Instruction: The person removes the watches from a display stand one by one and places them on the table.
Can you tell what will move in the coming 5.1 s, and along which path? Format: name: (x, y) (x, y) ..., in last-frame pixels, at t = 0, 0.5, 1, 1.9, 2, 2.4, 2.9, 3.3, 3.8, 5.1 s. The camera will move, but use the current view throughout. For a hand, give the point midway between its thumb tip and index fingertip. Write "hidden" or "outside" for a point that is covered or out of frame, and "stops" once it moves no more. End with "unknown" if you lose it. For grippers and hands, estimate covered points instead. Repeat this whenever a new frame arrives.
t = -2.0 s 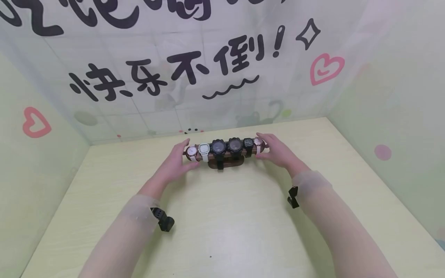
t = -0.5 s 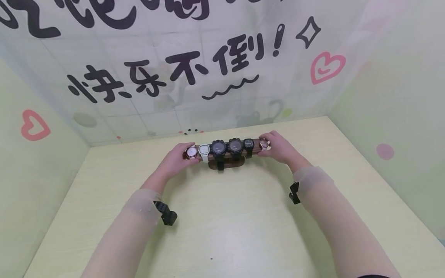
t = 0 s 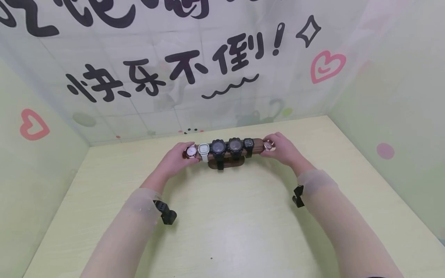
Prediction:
rose-gold watch with beige strap: (268, 145) (272, 152) (268, 162) (263, 174) (263, 175) (262, 178) (262, 180) stops
right hand: (253, 149) (257, 154) (256, 162) (253, 173) (253, 174) (254, 177) (253, 180) (253, 181) (255, 169) (243, 143)

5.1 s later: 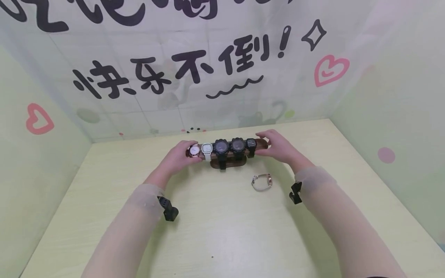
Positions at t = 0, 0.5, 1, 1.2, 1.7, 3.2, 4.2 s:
small dark square-faced watch: (252, 145) (251, 145) (251, 145) (251, 145) (253, 145) (268, 145) (267, 158)
right hand: (246, 144) (242, 144) (239, 144) (239, 145) (242, 145) (256, 147) (255, 158)

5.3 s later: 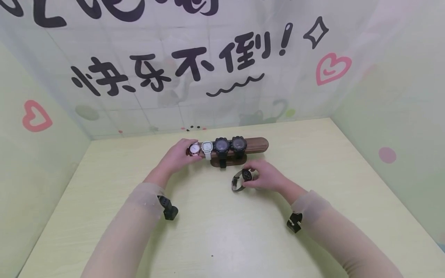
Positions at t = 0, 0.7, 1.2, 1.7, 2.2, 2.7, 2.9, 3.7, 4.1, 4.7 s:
right hand: (233, 177) (234, 182) (233, 183) (232, 183) (233, 183) (234, 174) (237, 164) (234, 146) (228, 145) (230, 145)

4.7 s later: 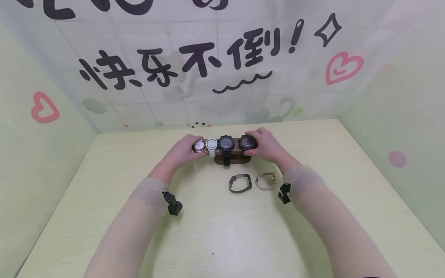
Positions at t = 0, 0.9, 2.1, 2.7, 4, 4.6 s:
chunky black sports watch: (248, 144) (263, 144) (269, 144) (276, 146) (256, 159) (242, 163)
right hand: (235, 144) (251, 144) (255, 144) (261, 147) (243, 157) (232, 161)

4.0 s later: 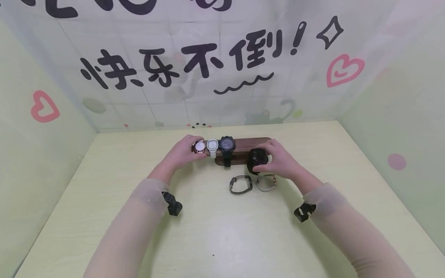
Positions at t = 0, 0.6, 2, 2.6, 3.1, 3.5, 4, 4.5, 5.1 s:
chunky black sports watch: (257, 160) (243, 164) (218, 183) stops
right hand: (244, 158) (233, 162) (211, 180) (211, 183) (213, 178) (220, 167) (234, 154) (242, 147) (243, 145)

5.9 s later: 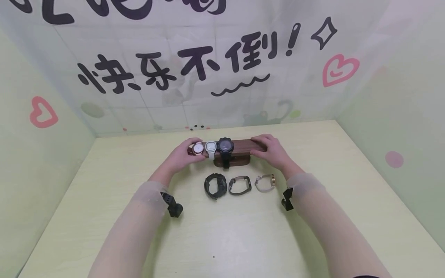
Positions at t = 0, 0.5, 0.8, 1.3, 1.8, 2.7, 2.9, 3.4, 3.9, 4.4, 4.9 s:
white round-faced watch: (198, 148) (198, 148) (198, 149) (198, 148) (193, 149) (191, 158) (192, 161) (196, 170) (199, 179) (203, 187) (205, 193)
left hand: (195, 148) (194, 148) (194, 149) (192, 149) (187, 149) (185, 158) (185, 161) (189, 169) (192, 179) (197, 187) (199, 193)

